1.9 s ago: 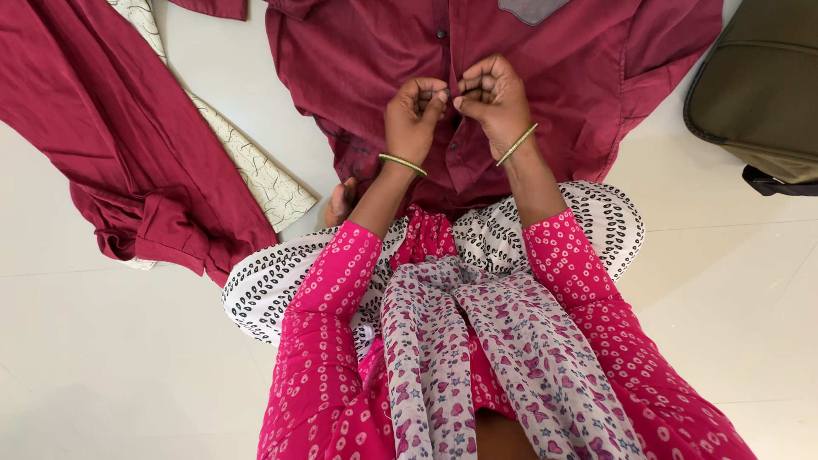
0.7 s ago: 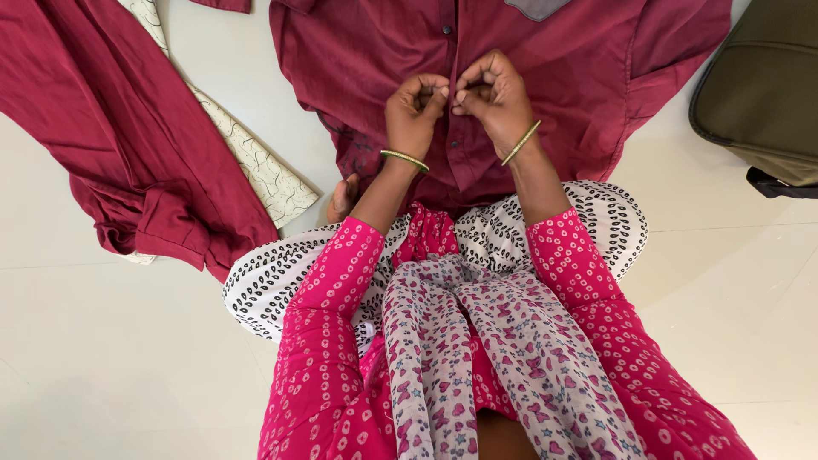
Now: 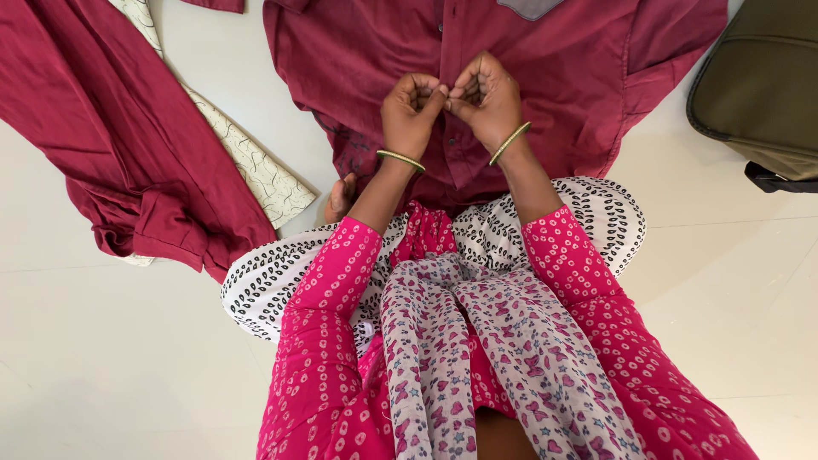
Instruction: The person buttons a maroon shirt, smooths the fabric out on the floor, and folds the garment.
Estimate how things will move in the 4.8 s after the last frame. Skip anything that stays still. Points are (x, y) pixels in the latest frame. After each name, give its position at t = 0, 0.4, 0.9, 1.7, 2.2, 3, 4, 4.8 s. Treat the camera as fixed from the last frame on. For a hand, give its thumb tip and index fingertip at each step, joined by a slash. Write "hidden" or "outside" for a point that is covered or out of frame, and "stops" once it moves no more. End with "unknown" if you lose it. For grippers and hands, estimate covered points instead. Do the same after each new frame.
maroon shirt with grey pocket: (469, 49) (470, 48) (471, 53) (474, 50) (469, 67) stops
left hand: (443, 88)/(438, 85) (443, 87)/(428, 76) (445, 102)/(429, 87) (449, 123)/(453, 84) (444, 149)/(442, 139) (431, 104)/(432, 86) (435, 91)/(430, 88) (439, 87)/(437, 84)
right hand: (447, 99)/(462, 85) (450, 92)/(467, 78) (455, 103)/(460, 88) (464, 97)/(446, 64) (460, 133)/(447, 117) (446, 110)/(447, 82) (462, 94)/(477, 67) (457, 94)/(472, 71)

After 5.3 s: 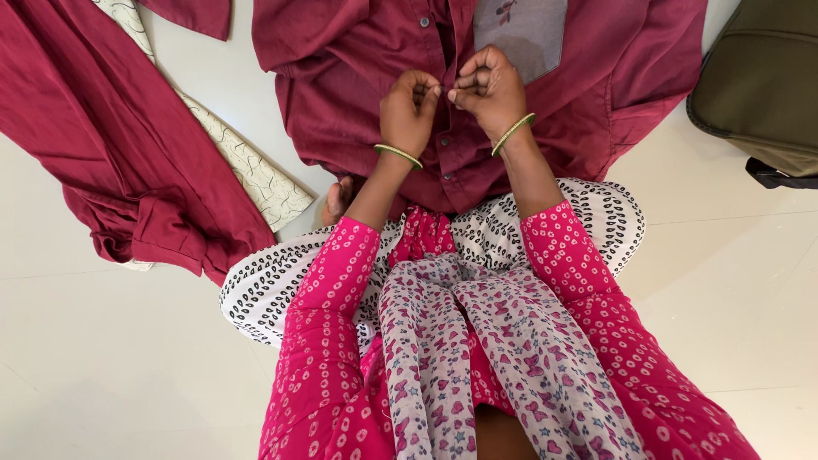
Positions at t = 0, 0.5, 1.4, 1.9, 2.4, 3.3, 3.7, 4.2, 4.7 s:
maroon shirt with grey pocket: (461, 72) (462, 72) (461, 71) (460, 71) (464, 72) (459, 82) (456, 97) (454, 104) (454, 96)
left hand: (435, 86)/(432, 84) (434, 87)/(431, 83) (439, 87)/(432, 85) (438, 87)/(430, 79) (423, 84)/(407, 56) (442, 158)/(433, 109) (436, 181)/(433, 143) (425, 175)/(425, 153) (420, 123)/(415, 116)
right hand: (452, 93)/(466, 71) (455, 94)/(464, 74) (442, 97)/(458, 90) (447, 87)/(458, 71) (471, 65)/(480, 45) (443, 146)/(439, 96) (438, 186)/(436, 138) (446, 170)/(431, 144) (429, 125)/(440, 111)

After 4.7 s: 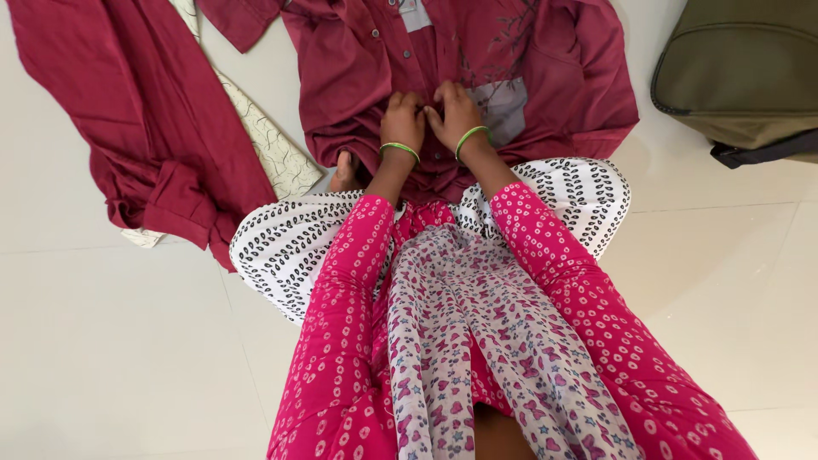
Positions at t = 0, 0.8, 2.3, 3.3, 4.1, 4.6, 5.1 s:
left hand: (422, 110)/(418, 103) (420, 105)/(416, 100) (429, 91)/(427, 86) (427, 88)/(414, 80) (427, 101)/(408, 82) (426, 101)/(412, 57) (425, 120)/(418, 80)
right hand: (431, 109)/(440, 95) (453, 103)/(471, 76) (444, 93)/(455, 72) (431, 102)/(445, 83) (440, 100)/(443, 86) (435, 78)/(426, 52) (434, 86)/(417, 57)

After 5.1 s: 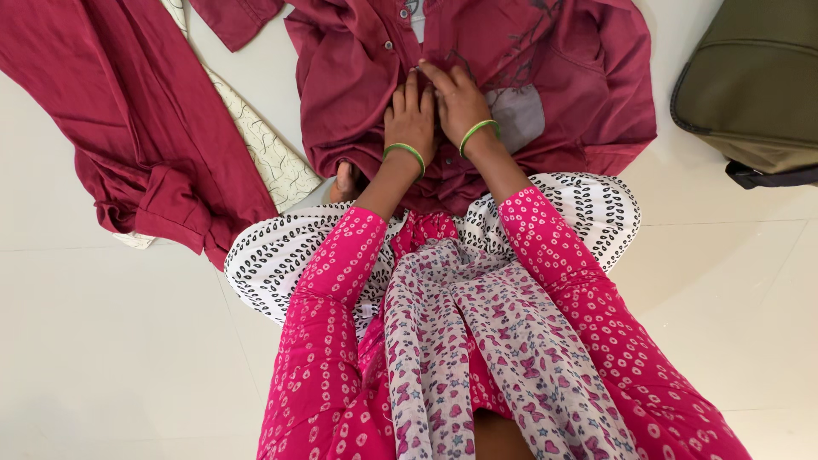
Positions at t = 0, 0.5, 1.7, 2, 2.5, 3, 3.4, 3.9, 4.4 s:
left hand: (430, 127)/(425, 85) (431, 136)/(427, 86) (420, 85)/(416, 78) (419, 80)/(416, 73) (419, 71)/(417, 65) (425, 66)/(424, 61) stops
right hand: (442, 96)/(425, 66) (434, 81)/(437, 74) (430, 90)/(434, 72) (445, 80)/(447, 69) (454, 77)/(458, 59) (444, 71)/(456, 54) (444, 69)/(455, 52) stops

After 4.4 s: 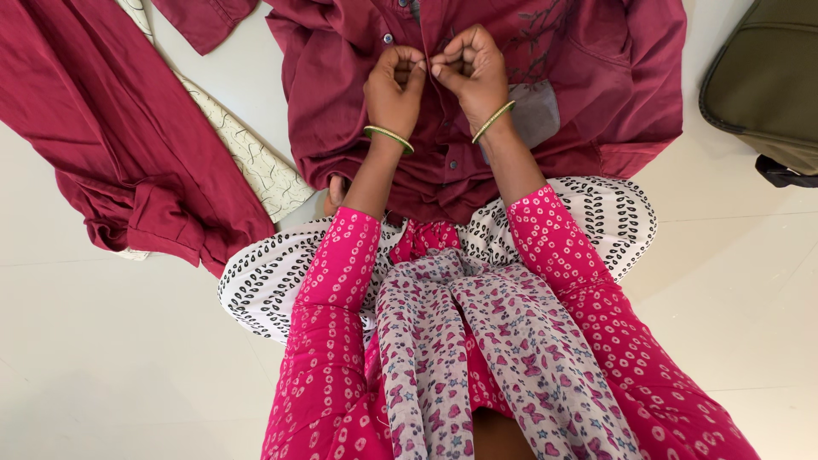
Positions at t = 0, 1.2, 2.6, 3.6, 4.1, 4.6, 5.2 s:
maroon shirt with grey pocket: (467, 89) (468, 89) (466, 104) (422, 67) (393, 70) (394, 57) (416, 70)
left hand: (418, 62)/(417, 57) (419, 58)/(402, 50) (345, 107)/(344, 90) (347, 93)/(281, 49) (303, 109)/(241, 81) (324, 124)/(301, 121) (310, 123)/(216, 88)
right hand: (435, 67)/(450, 52) (432, 65)/(446, 55) (462, 185)/(489, 130) (493, 89)/(461, 10) (411, 192)/(420, 134) (488, 150)/(465, 90) (480, 182)/(464, 114)

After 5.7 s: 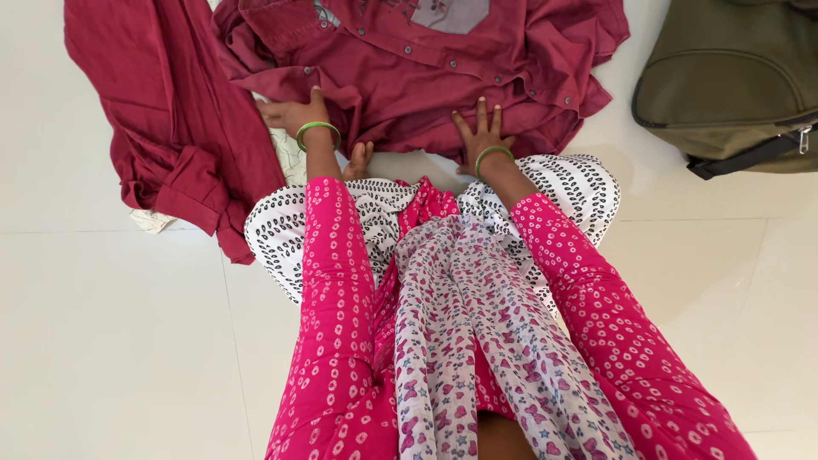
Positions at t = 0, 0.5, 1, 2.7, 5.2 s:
maroon shirt with grey pocket: (422, 61) (425, 58) (434, 42) (444, 33) (326, 10)
left hand: (317, 88)/(254, 101) (322, 92)/(294, 98) (333, 78)/(305, 86) outside unknown
right hand: (458, 175)/(454, 111) (490, 137)/(472, 98) (533, 86)/(535, 35) (601, 12)/outside (727, 34)/(750, 13)

